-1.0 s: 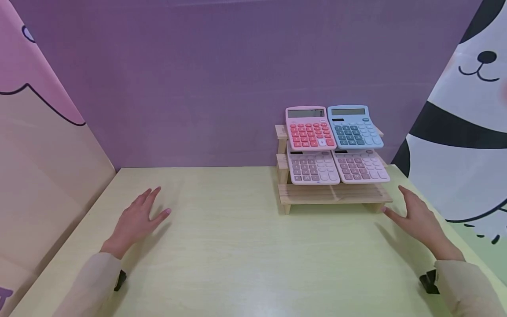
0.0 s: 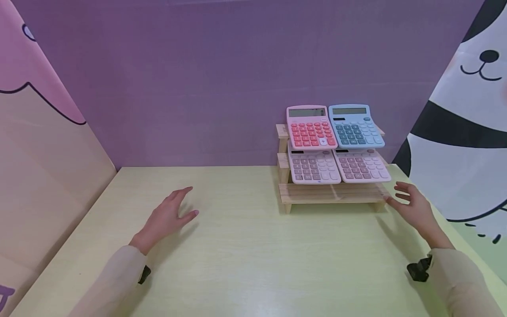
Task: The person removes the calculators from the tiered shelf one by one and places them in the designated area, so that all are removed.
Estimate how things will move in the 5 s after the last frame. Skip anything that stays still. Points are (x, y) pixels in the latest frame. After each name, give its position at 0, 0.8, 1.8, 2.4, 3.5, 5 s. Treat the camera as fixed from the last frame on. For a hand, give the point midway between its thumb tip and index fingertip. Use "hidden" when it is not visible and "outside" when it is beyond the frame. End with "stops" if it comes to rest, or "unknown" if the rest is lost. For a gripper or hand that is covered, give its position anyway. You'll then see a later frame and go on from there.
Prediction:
left hand: (207, 198) (229, 199) (262, 201) (276, 188) (292, 190) (295, 192)

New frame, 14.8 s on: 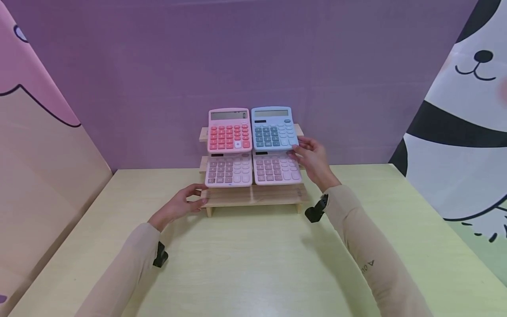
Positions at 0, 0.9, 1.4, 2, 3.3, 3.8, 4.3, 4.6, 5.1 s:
blue calculator: (274, 129) (274, 129) (275, 129) (275, 130) (288, 130) (301, 132) (315, 133) (322, 133) (330, 135)
right hand: (303, 143) (303, 142) (303, 142) (303, 142) (317, 145) (329, 147) (343, 147) (349, 148) (358, 150)

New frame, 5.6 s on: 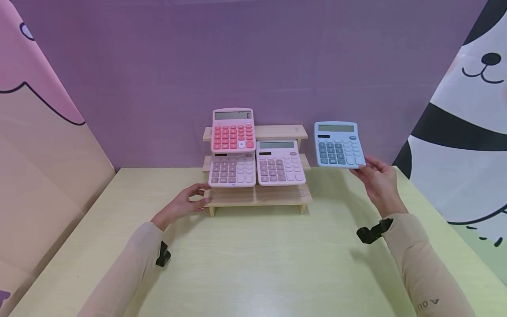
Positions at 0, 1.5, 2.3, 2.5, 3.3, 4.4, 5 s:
blue calculator: (339, 144) (331, 170) (330, 175) stops
right hand: (365, 158) (357, 181) (356, 185) (356, 185) (354, 186) stops

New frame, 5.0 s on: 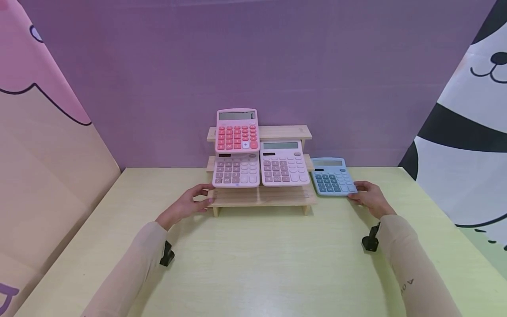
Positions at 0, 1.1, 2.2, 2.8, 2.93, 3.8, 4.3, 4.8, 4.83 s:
right hand: (356, 188) (361, 187) (344, 175) (329, 163) (325, 161) (295, 156) (279, 154) (271, 148) (271, 148)

